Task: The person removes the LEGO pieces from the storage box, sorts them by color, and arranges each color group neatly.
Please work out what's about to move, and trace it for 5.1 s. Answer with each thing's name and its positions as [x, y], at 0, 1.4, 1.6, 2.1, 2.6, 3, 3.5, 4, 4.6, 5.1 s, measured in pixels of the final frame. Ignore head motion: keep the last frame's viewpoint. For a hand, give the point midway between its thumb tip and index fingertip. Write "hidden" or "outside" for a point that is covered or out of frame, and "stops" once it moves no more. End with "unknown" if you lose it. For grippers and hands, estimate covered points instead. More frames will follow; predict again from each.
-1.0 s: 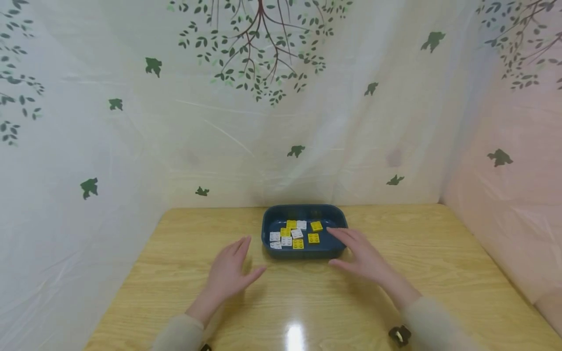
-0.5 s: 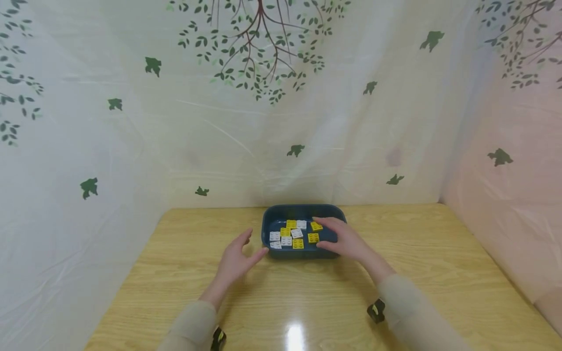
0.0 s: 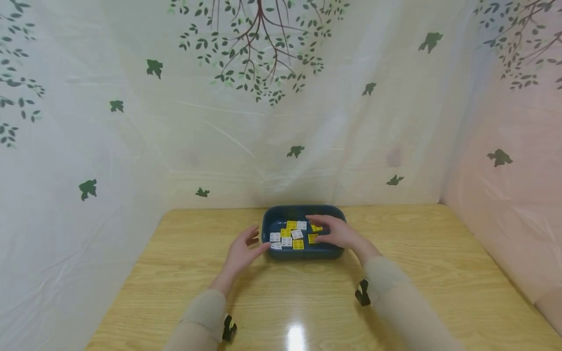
yellow LEGO brick: [313, 238] [313, 240] [312, 240] [310, 238] [309, 238] [308, 236] [307, 231] [306, 238] [292, 255] [279, 269]
right hand: [312, 228] [310, 239] [309, 238] [308, 237] [310, 238] [309, 236] [307, 231] [306, 238] [292, 255] [280, 268]

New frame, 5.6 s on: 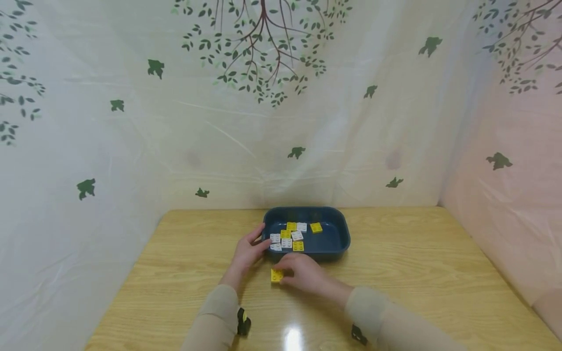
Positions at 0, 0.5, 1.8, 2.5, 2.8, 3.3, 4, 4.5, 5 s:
right hand: [277, 275] [276, 276] [288, 248] [297, 230] [299, 233] [300, 241] [300, 246] stops

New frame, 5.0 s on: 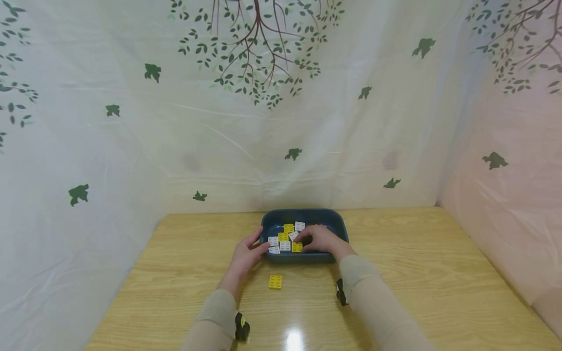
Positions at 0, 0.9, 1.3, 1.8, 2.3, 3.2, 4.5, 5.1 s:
yellow LEGO brick: [297, 247] [296, 240] [296, 236] [299, 238] [300, 249] [297, 267] [290, 278] [289, 278]
right hand: [298, 246] [299, 239] [299, 236] [301, 239] [301, 249] [298, 266] [292, 277] [290, 276]

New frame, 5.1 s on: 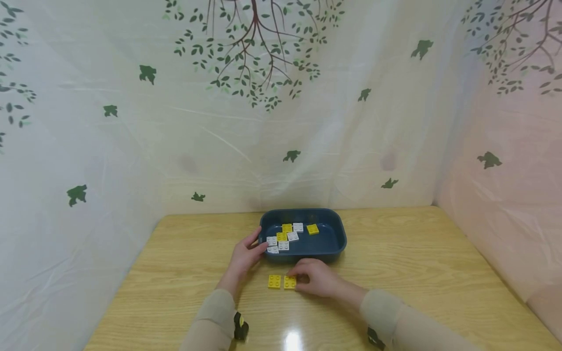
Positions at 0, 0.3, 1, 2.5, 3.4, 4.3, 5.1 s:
right hand: [291, 282] [293, 282] [299, 266] [309, 224] [309, 229] [309, 231] [309, 234]

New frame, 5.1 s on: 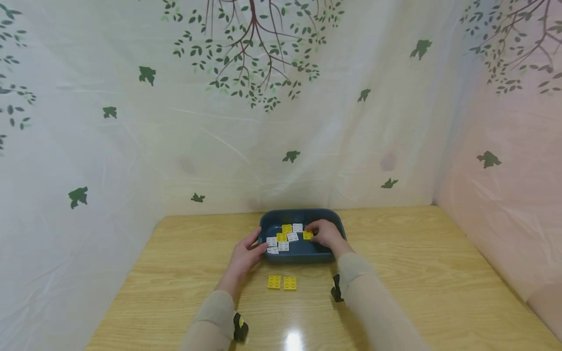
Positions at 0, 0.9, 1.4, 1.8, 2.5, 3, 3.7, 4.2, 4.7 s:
yellow LEGO brick: [308, 235] [305, 235] [304, 238] [308, 247] [310, 264] [309, 276] [307, 280] stops
right hand: [309, 235] [307, 234] [307, 239] [310, 247] [313, 265] [312, 276] [308, 280] stops

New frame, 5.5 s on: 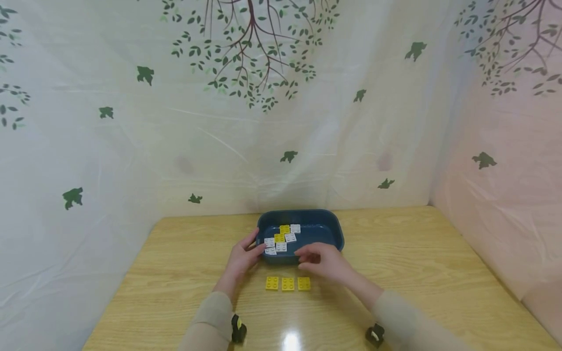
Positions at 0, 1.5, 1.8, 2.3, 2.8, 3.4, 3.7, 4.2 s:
right hand: [298, 261] [282, 229] [282, 228] [283, 228] [284, 231] stops

